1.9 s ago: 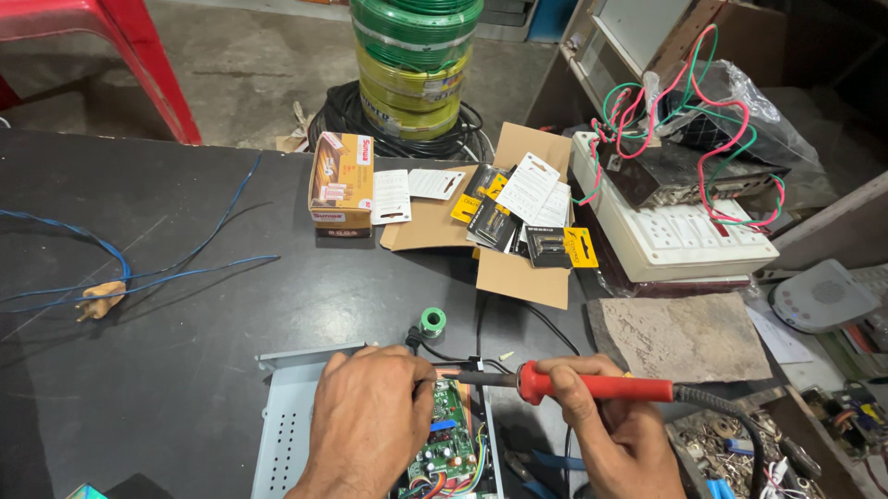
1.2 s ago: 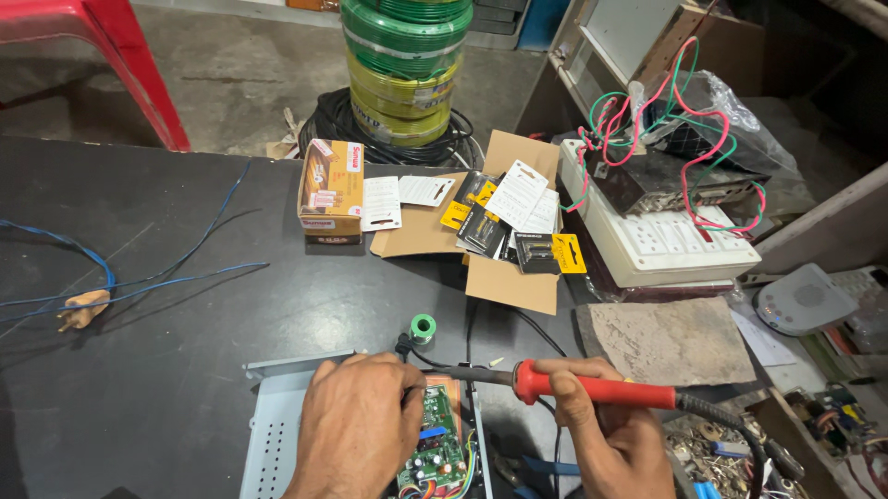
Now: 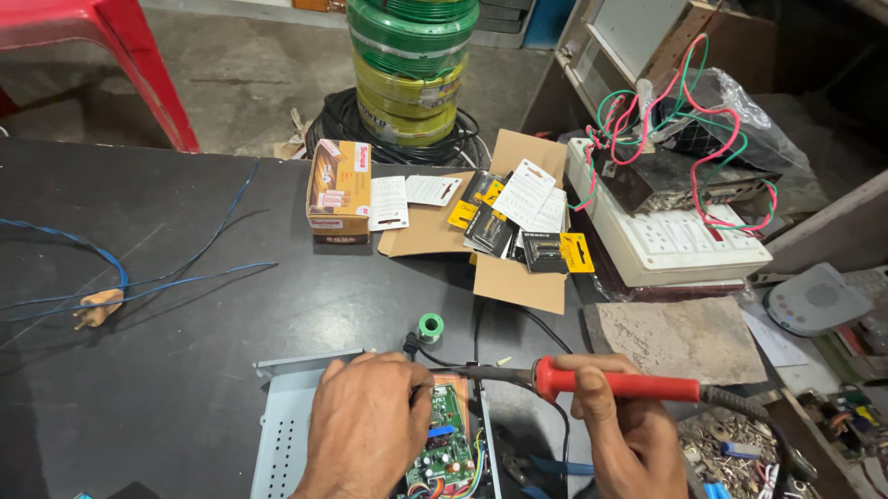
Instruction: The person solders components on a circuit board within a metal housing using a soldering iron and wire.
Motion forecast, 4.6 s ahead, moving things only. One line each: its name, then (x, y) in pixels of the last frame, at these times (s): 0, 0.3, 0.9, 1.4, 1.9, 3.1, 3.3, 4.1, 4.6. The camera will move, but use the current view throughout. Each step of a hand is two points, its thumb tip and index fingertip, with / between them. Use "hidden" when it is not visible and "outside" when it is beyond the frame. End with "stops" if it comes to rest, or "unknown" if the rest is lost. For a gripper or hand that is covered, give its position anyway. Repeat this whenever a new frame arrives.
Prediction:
red-handled soldering iron: (561, 380) (557, 381) (566, 377) (601, 353) (603, 360) (549, 393) (548, 392) (572, 386) (596, 388)
left hand: (422, 397)/(429, 388) (422, 397)/(427, 388) (421, 396)/(429, 387) (419, 395)/(423, 388) (420, 396)/(424, 388) (424, 396)/(427, 390) (424, 396)/(429, 388) (425, 410)/(429, 352) (404, 390)/(410, 346)
right hand: (590, 372)/(560, 370) (573, 376)/(550, 373) (588, 368)/(567, 364) (627, 365)/(612, 347) (638, 363)/(610, 347) (547, 375)/(552, 395) (543, 378)/(544, 392) (575, 373)/(577, 387) (600, 373)/(598, 386)

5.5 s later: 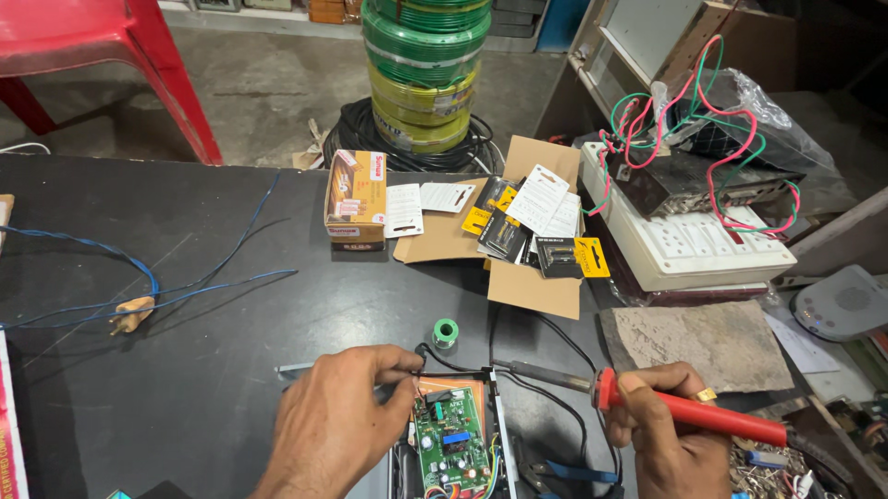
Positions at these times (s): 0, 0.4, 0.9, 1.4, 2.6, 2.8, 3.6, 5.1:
red-handled soldering iron: (624, 395) (623, 395) (619, 400) (604, 405) (591, 409) (596, 407) (593, 406) (574, 416)
left hand: (416, 378)/(418, 358) (420, 381)/(410, 359) (436, 378)/(439, 361) (451, 385)/(448, 369) (454, 390)/(455, 376) (454, 391)/(454, 376) (456, 389)/(456, 379) (447, 398)/(461, 381)
right hand: (631, 382)/(628, 392) (631, 382)/(627, 392) (623, 385)/(622, 396) (606, 389)/(606, 403) (594, 392)/(595, 406) (597, 393)/(598, 409) (594, 391)/(594, 401) (576, 400)/(577, 415)

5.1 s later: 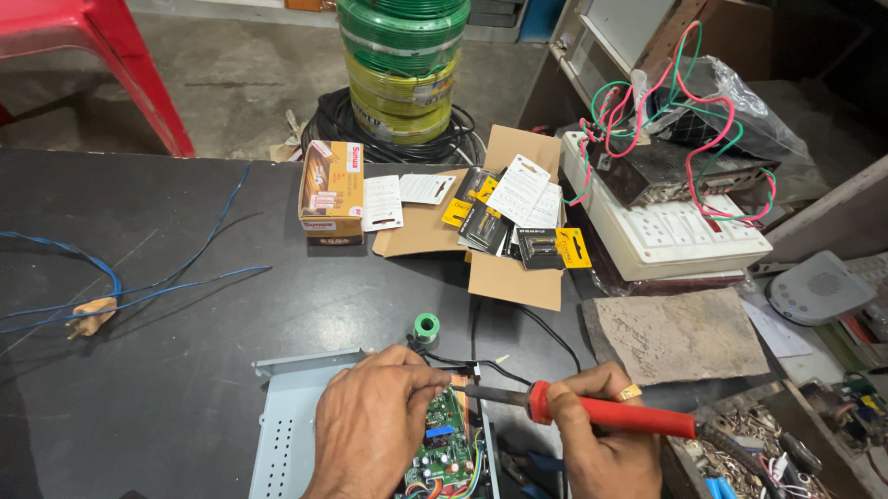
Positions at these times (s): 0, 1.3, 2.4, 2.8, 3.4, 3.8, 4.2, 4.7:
red-handled soldering iron: (558, 406) (547, 406) (547, 406) (561, 405) (556, 407) (555, 407) (550, 406) (575, 388)
right hand: (560, 390)/(561, 405) (546, 393)/(552, 409) (545, 393)/(552, 410) (560, 391)/(566, 405) (554, 392)/(560, 407) (554, 392)/(558, 408) (548, 392)/(553, 411) (574, 379)/(573, 382)

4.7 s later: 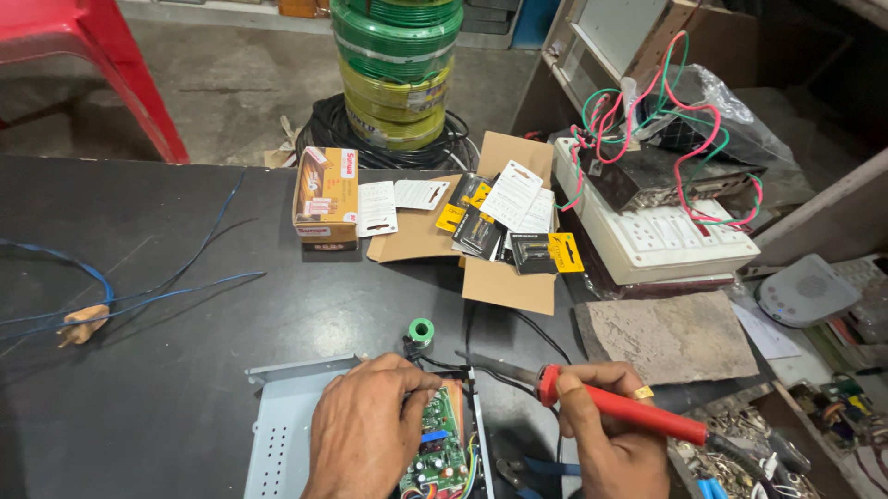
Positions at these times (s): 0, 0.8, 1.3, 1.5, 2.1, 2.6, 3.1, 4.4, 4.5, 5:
red-handled soldering iron: (569, 391) (617, 354) (636, 352) (628, 352) (606, 365) (564, 374) (560, 375) (643, 369) (646, 372) (647, 357)
right hand: (568, 382)/(567, 385) (637, 377)/(624, 332) (660, 373)/(651, 329) (646, 381)/(638, 328) (617, 384)/(631, 336) (568, 390)/(587, 343) (563, 386)/(578, 352) (647, 368)/(658, 359) (653, 366)/(658, 363) (683, 365)/(655, 338)

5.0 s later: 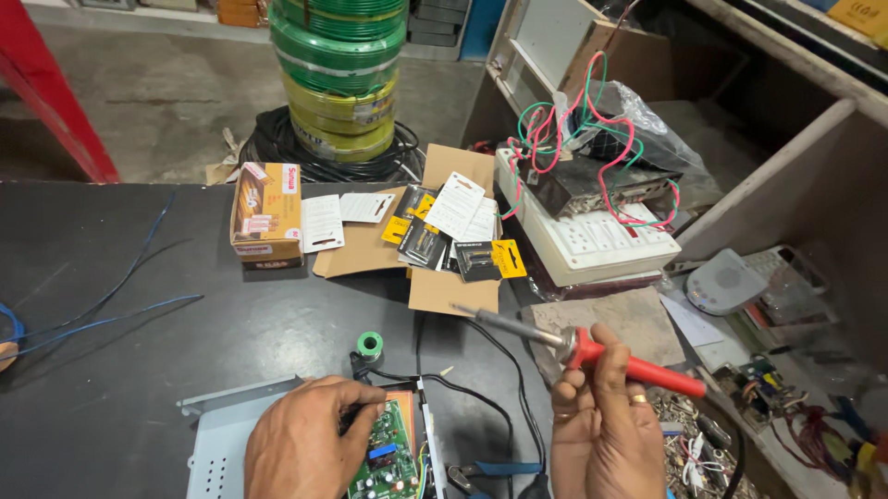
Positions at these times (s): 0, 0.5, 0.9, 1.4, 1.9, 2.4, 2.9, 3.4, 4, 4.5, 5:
red-handled soldering iron: (591, 352) (585, 356) (554, 375) (527, 392) (526, 387) (576, 376) (551, 383) (547, 385) (547, 384) (539, 389) (535, 389)
left hand: (382, 407)/(376, 391) (423, 397)/(409, 390) (554, 439)/(529, 368) (521, 424)/(513, 393) (524, 406)/(520, 377) (514, 468)/(509, 449) (371, 407)/(359, 402) (371, 413)/(362, 393) (381, 407)/(366, 388) (379, 415)/(376, 397) (373, 419)/(366, 405)
right hand: (622, 357)/(598, 334) (627, 352)/(582, 342) (602, 355)/(530, 380) (570, 372)/(513, 436) (558, 369)/(509, 381) (606, 367)/(578, 383) (576, 367)/(554, 390) (572, 368)/(549, 392) (578, 365)/(547, 396) (559, 363)/(538, 401) (554, 365)/(535, 399)

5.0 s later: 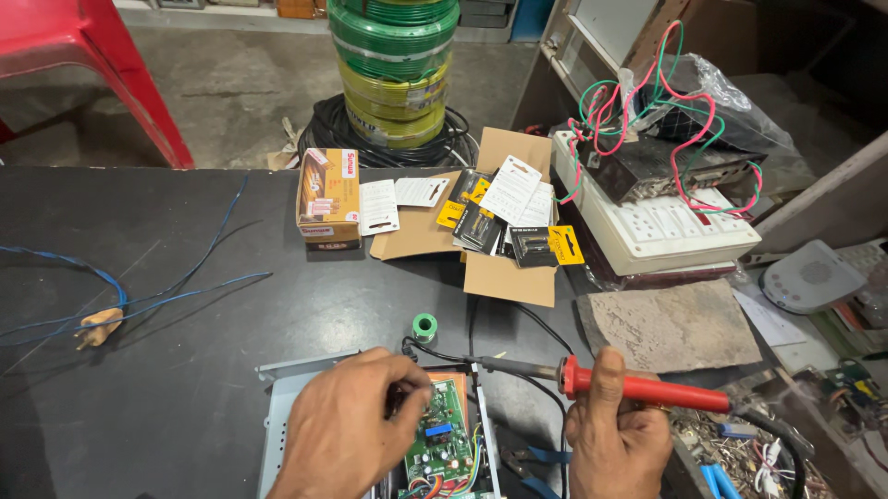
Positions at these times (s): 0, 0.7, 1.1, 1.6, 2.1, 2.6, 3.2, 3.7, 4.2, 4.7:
red-handled soldering iron: (587, 380) (576, 384) (580, 383) (573, 386) (561, 388) (551, 388) (545, 389) (546, 389) (544, 387) (696, 379)
left hand: (424, 397)/(416, 384) (428, 382)/(424, 372) (429, 384)/(432, 373) (432, 381)/(436, 373) (431, 383)/(437, 375) (432, 383)/(437, 374) (435, 386)/(438, 375) (436, 389)/(440, 376) (437, 392)/(441, 373) (433, 390)/(433, 372)
right hand: (609, 356)/(586, 390) (600, 364)/(581, 397) (601, 362)/(579, 402) (587, 361)/(570, 396) (566, 364)/(561, 401) (552, 362)/(553, 399) (544, 363)/(546, 399) (543, 362)/(548, 401) (541, 359)/(548, 395) (718, 357)/(676, 401)

